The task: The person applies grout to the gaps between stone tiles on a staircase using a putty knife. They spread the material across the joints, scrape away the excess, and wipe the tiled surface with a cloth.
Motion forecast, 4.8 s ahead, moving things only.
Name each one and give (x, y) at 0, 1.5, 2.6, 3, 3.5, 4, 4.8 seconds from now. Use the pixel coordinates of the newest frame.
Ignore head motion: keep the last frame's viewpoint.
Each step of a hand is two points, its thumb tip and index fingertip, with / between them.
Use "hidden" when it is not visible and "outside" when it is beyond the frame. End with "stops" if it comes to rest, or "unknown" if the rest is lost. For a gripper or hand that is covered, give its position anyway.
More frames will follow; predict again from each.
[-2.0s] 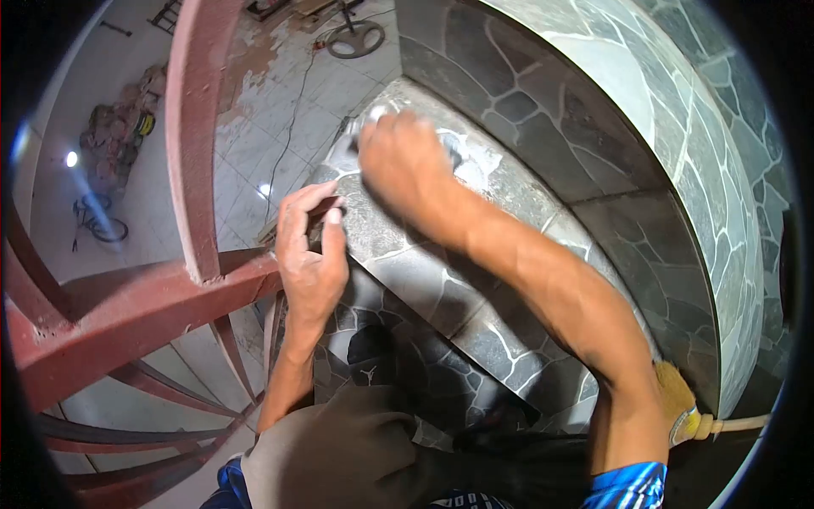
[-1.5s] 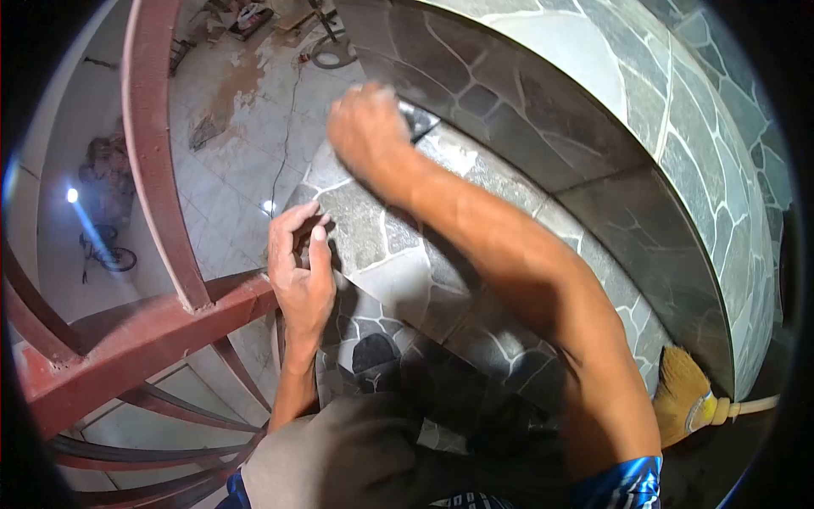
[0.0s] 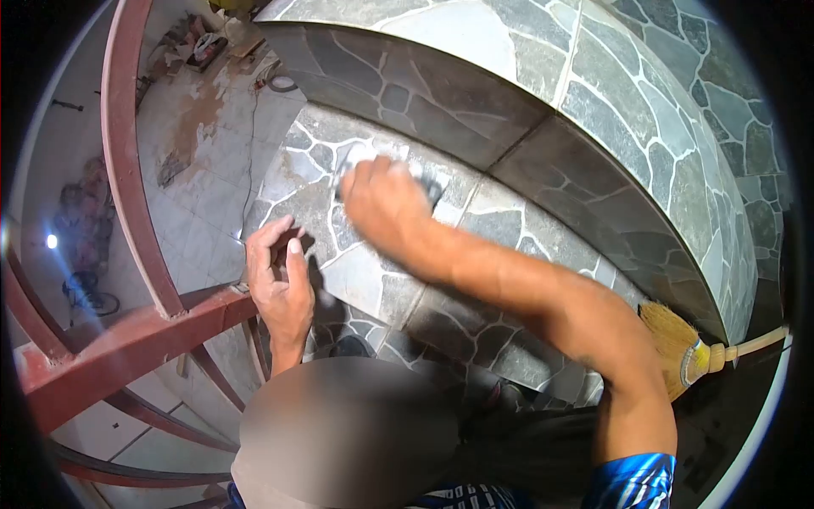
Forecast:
flat dark metal putty blade: (420, 188) hidden (572, 173) (563, 171) (537, 188) (523, 225) (462, 220)
left hand: (290, 243)/(287, 221) (292, 248)/(290, 224) (312, 244)/(311, 220) (319, 245)/(317, 222) (324, 245)/(326, 223) (336, 249)/(336, 225) (438, 200)/(426, 205)
right hand: (370, 183)/(375, 175) (348, 168)/(351, 163) (570, 220)/(561, 174) (557, 236)/(552, 192) (554, 227)/(542, 194) (532, 217)/(532, 197) (486, 201)/(475, 194)

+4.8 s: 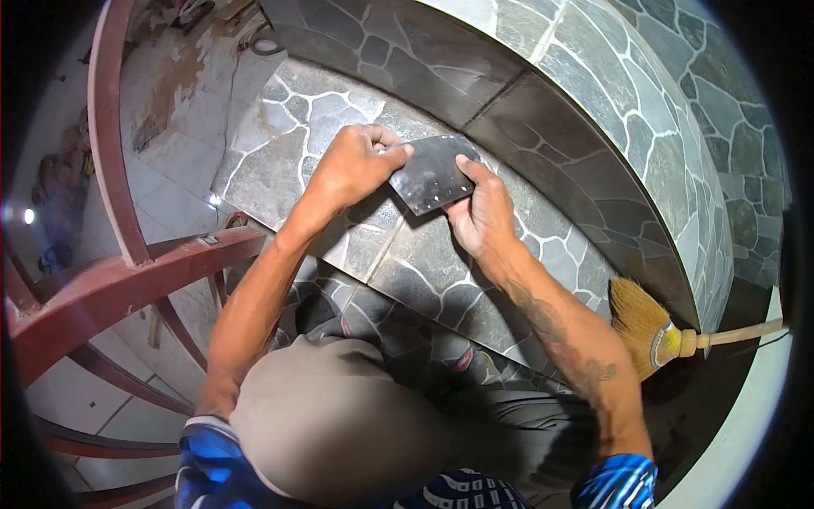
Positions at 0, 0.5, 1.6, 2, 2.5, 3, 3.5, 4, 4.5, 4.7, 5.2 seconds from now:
flat dark metal putty blade: (434, 174) (428, 172) (444, 160) (465, 146) (429, 129) (505, 166) (721, 244) (710, 172) (706, 129) (682, 48) outside
left hand: (409, 152)/(397, 158) (415, 146)/(403, 147) (428, 132)/(413, 129) (442, 105)/(424, 101) (373, 114)/(364, 115) (350, 50)/(372, 56) (525, 218)/(512, 216) (540, 277)/(517, 260) (498, 323)/(525, 268) (439, 288)/(464, 232) unknown
right hand: (458, 156)/(448, 150) (456, 158)/(455, 143) (482, 142)/(471, 125) (516, 127)/(508, 106) (494, 100)/(478, 68) (506, 103)/(489, 97) (723, 247)/(726, 218) (710, 185)/(708, 171) (713, 135)/(707, 119) (681, 56)/(671, 42) (639, 7)/outside

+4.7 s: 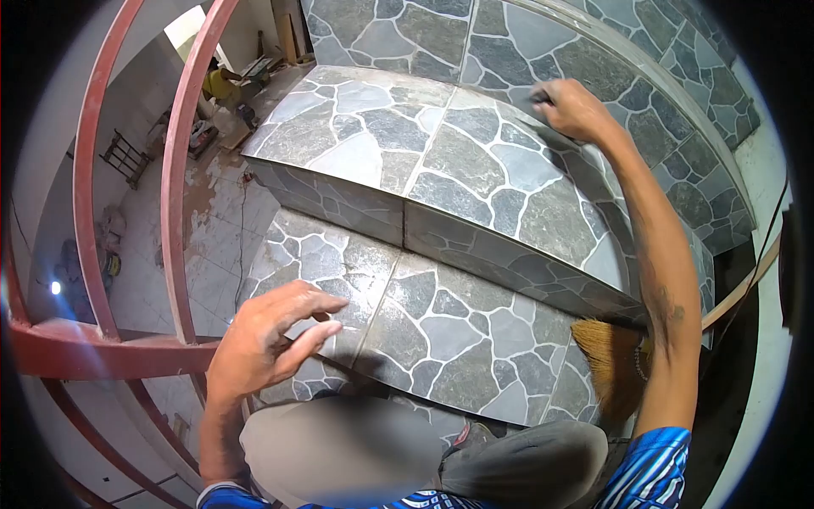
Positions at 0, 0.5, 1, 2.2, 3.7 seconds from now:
flat dark metal putty blade: (541, 98) (489, 79) (461, 83) (359, 58) (309, 38)
left hand: (336, 329)/(342, 303) (141, 252)/(134, 233) (190, 204)/(167, 190) (191, 211)/(174, 202) (192, 213)/(176, 204)
right hand: (540, 107)/(532, 99) (500, 86)/(490, 77) (466, 83)/(462, 76) (361, 57)/(364, 50) (306, 54)/(311, 49)

